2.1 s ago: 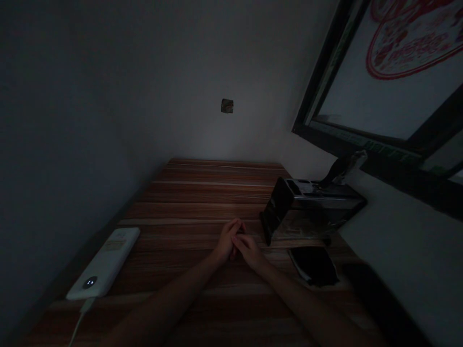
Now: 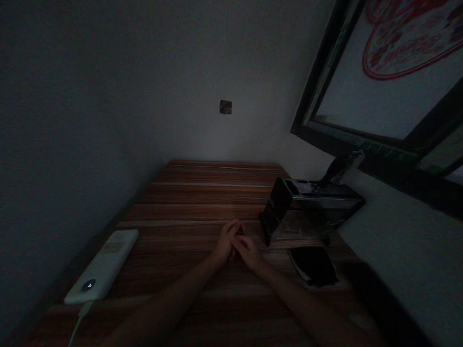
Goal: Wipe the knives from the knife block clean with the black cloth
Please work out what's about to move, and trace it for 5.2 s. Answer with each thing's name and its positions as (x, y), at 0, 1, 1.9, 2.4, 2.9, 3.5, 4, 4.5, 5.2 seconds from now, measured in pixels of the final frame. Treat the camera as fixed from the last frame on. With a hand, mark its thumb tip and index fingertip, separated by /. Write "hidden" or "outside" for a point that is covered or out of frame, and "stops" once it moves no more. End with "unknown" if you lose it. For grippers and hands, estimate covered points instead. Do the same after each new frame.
knife block with two knives: (310, 210) (310, 210) (310, 210) (310, 210) (306, 216) (307, 215) (303, 212) (253, 197) (182, 204)
left hand: (241, 222)/(243, 231) (241, 221)/(242, 230) (249, 233)/(247, 241) (268, 216)/(264, 210) (286, 214)/(277, 182) (294, 211)/(280, 178) (280, 204)/(270, 175) (219, 190)/(221, 162) (141, 198)/(151, 171)
right hand: (231, 237)/(234, 253) (231, 237)/(233, 253) (254, 253)/(253, 270) (360, 222)/(360, 216) (348, 210)/(337, 193) (344, 208)/(332, 200) (341, 205)/(329, 193) (284, 191)/(282, 173) (208, 196)/(212, 172)

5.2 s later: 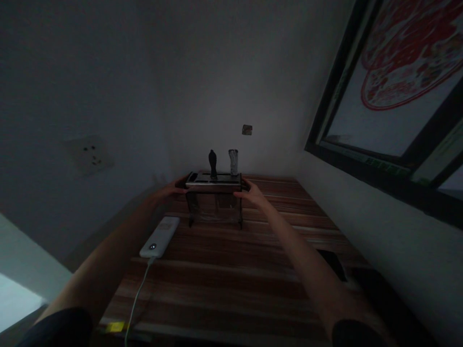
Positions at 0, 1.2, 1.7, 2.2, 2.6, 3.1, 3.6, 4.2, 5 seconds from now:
black cloth: (333, 263) (333, 263) (333, 263) (323, 267) (306, 261) (230, 240) (205, 239) stops
left hand: (189, 191)/(194, 175) (183, 182)/(183, 166) (243, 221)/(250, 222) (303, 251)/(304, 245) (296, 251)/(296, 248) (222, 228)/(223, 226) (197, 231)/(198, 225) (249, 237)/(248, 244) (263, 246)/(256, 257)
right hand: (233, 194)/(236, 178) (245, 205)/(246, 193) (323, 251)/(317, 241) (326, 260)/(321, 252) (312, 255)/(312, 251) (241, 237)/(239, 229) (219, 237)/(213, 229) (249, 232)/(248, 231) (259, 238)/(256, 245)

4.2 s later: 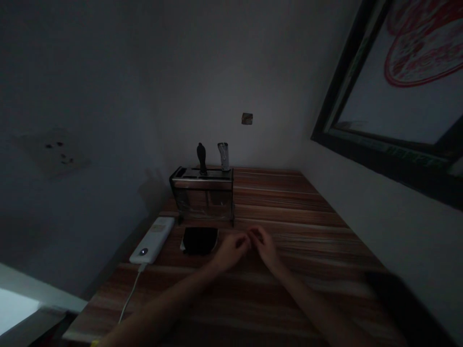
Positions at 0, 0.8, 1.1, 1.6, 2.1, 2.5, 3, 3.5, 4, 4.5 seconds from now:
left hand: (249, 239)/(249, 247) (265, 249)/(257, 261) (265, 254)/(261, 266) stops
right hand: (250, 232)/(248, 231) (261, 240)/(257, 246) stops

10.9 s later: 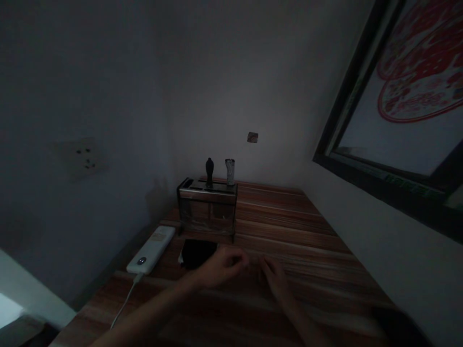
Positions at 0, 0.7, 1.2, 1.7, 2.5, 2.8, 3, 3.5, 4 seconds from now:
knife block with two knives: (208, 208) (208, 208) (209, 209) (208, 209) (223, 207) (242, 209) (255, 212) (265, 216) (264, 215)
left hand: (248, 262)/(245, 272) (179, 202)/(179, 190) (183, 202)/(189, 192) (184, 201)/(191, 191) (198, 201)/(204, 188) (216, 204)/(220, 188) (229, 208)/(230, 190) (240, 212)/(239, 194) (240, 210)/(240, 193)
right hand: (259, 257)/(259, 271) (248, 228)/(248, 225) (233, 214)/(236, 195) (233, 213)/(234, 193) (250, 213)/(249, 194) (270, 216)/(267, 198) (283, 220)/(279, 202) (293, 224)/(288, 206) (292, 221)/(288, 205)

